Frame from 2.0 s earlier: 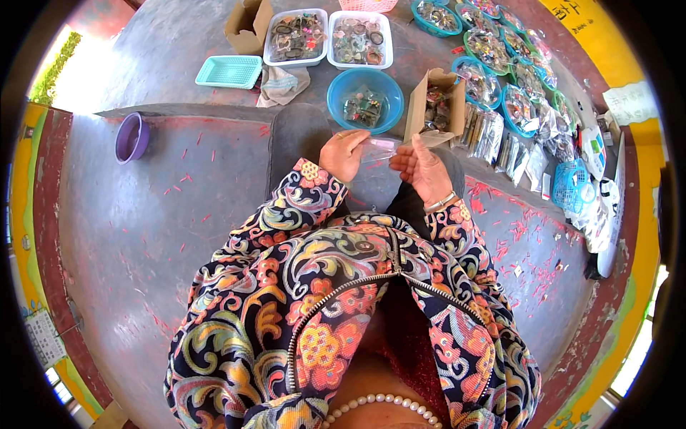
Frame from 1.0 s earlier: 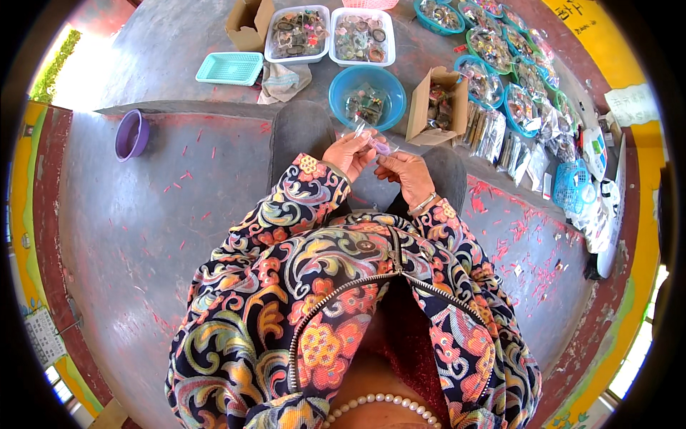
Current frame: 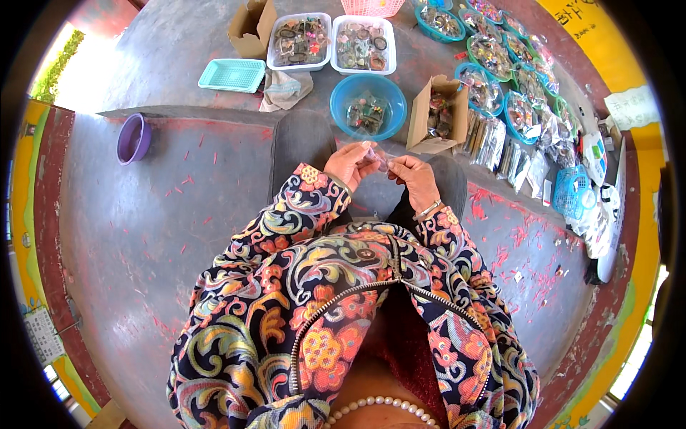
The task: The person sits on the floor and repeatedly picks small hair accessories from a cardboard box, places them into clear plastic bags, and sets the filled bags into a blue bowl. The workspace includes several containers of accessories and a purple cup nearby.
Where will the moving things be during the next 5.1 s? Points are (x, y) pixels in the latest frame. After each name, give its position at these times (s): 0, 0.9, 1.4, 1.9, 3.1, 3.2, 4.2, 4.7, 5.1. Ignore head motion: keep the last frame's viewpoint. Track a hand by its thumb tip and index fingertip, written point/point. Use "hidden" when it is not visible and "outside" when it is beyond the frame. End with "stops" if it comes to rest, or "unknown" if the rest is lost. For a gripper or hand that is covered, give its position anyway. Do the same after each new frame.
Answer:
bagged dark hair tie with red bead: hidden hidden hidden hidden (445, 112) (447, 113) (382, 166) stops
left hand: (364, 143)/(372, 145) (367, 153)/(372, 156) (365, 158)/(371, 160) (372, 164)/(376, 167) (373, 163)/(377, 169) (371, 163)/(376, 168) (380, 160)/(387, 160) (377, 159)/(380, 156) (377, 161)/(380, 159)
right hand: (392, 163)/(392, 168) (380, 122)/(377, 125) (443, 100)/(440, 99) (440, 96)/(438, 90) (454, 115)/(453, 116) (456, 115)/(455, 116) (419, 146)/(410, 145) (385, 162)/(383, 157) (386, 162)/(383, 159)

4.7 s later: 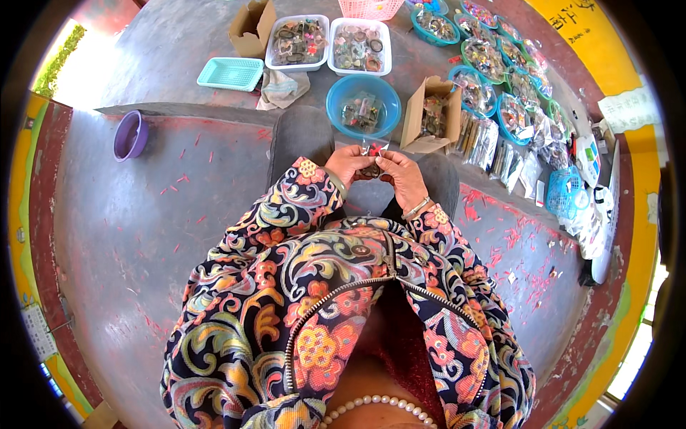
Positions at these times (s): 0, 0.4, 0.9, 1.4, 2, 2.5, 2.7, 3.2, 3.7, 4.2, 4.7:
bagged dark hair tie with red bead: (372, 161) (372, 162) (381, 167) (379, 168) (382, 168) (383, 170) (382, 169) (381, 151) (380, 154) stops
left hand: (372, 156)/(375, 154) (373, 159)/(376, 157) (375, 158)/(375, 157) (373, 160)/(375, 156) (375, 160)/(377, 159) (379, 165)/(380, 163) (379, 165)/(379, 163) (370, 149)/(375, 155) (362, 144)/(371, 144) stops
right hand: (381, 160)/(378, 155) (381, 160)/(378, 157) (385, 162)/(382, 160) (386, 160)/(382, 162) (384, 156)/(383, 160) (385, 158)/(384, 162) (386, 158)/(384, 163) (389, 158)/(389, 153) (395, 163)/(392, 144) (387, 162)/(384, 163) (388, 162)/(385, 163)

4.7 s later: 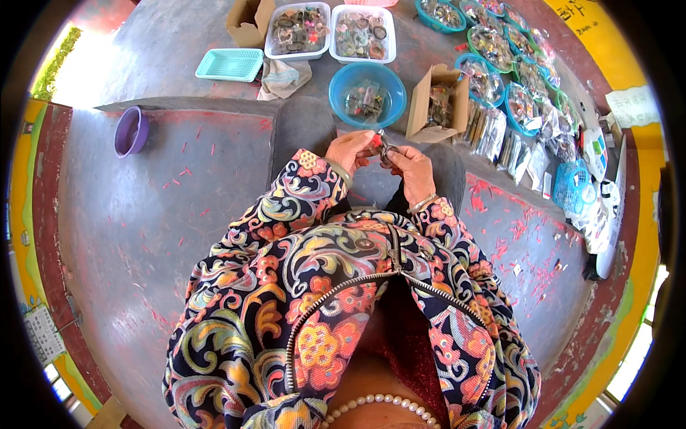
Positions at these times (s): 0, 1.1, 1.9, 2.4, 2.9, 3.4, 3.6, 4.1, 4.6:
bagged dark hair tie with red bead: (382, 149) (379, 153) (379, 106) stops
bagged dark hair tie with pearl beads: hidden hidden hidden hidden hidden (409, 142) (392, 148) (385, 158) (385, 161)
left hand: (370, 135)/(375, 138) (372, 145)/(371, 145) (373, 155)/(375, 153) (374, 158)/(378, 157) (373, 159)/(377, 159) (379, 142)/(381, 145) (380, 153)/(381, 152) stops
right hand: (392, 153)/(389, 154) (391, 156)/(389, 156) (388, 120)/(385, 123) (451, 105)/(454, 106) (449, 106)/(450, 109) (418, 144)/(414, 145) (399, 154)/(396, 153) (407, 149)/(401, 149) (406, 151)/(400, 151)

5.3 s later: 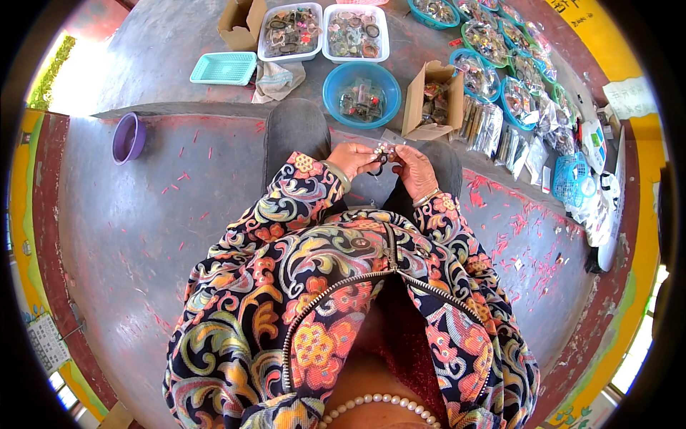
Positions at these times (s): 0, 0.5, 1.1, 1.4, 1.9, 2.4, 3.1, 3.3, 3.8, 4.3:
left hand: (374, 155)/(377, 153) (376, 155)/(380, 156) (368, 147)/(372, 150) (371, 148)/(375, 151) (370, 147)/(373, 145) (373, 157)/(375, 154) (376, 155)/(380, 154) (371, 150)/(373, 150) (371, 147)/(372, 146) (364, 141)/(368, 144)
right hand: (401, 148)/(396, 150) (401, 148)/(396, 150) (396, 150)/(392, 155) (395, 152)/(391, 155) (388, 156)/(387, 157) (388, 159)/(386, 157) (389, 153)/(387, 154) (389, 153)/(387, 153) (380, 160)/(381, 161) (373, 165)/(375, 169)

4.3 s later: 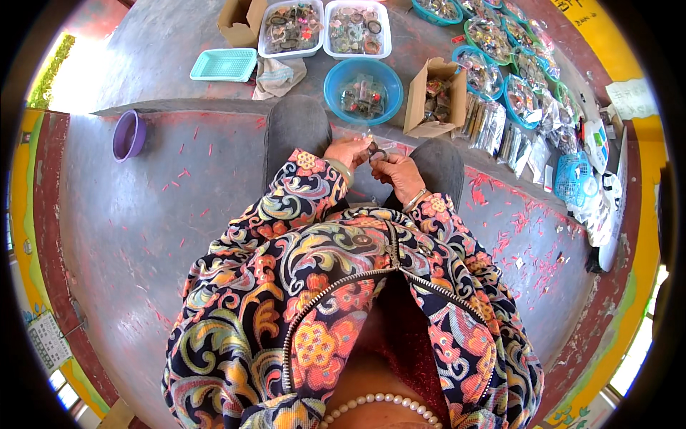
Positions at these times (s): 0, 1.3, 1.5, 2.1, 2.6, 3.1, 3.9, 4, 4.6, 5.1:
bagged dark hair tie with pearl beads: (374, 151) (364, 88) hidden hidden hidden hidden hidden hidden hidden hidden
bagged brown hair tie with colorful beads: hidden hidden hidden hidden hidden (456, 78) (391, 145) (389, 147) (381, 148) (379, 150)
left hand: (366, 139)/(370, 142) (364, 144)/(368, 145) (368, 144)/(373, 146) (369, 146)/(373, 150) (370, 151)/(374, 156) (367, 147)/(372, 153) (375, 148)/(374, 145) (373, 148)/(373, 144) (372, 145)/(370, 143) (374, 146)/(377, 145)
right hand: (375, 163)/(377, 167) (357, 100)/(356, 101) (360, 109)/(358, 114) (478, 95)/(474, 94) (436, 111)/(434, 104) (469, 90)/(466, 85) (413, 142)/(408, 141) (408, 148)/(402, 146) (391, 155)/(388, 153) (390, 154)/(388, 156)

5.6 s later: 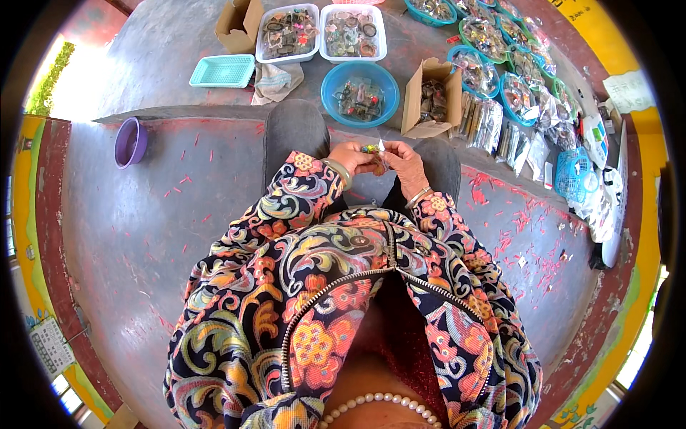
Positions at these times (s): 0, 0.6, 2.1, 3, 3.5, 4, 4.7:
left hand: (374, 153)/(378, 151) (372, 154)/(373, 152) (373, 148)/(374, 149) (372, 147)/(376, 148) (376, 153)/(378, 154) (375, 150)/(375, 149) (364, 140)/(365, 141)

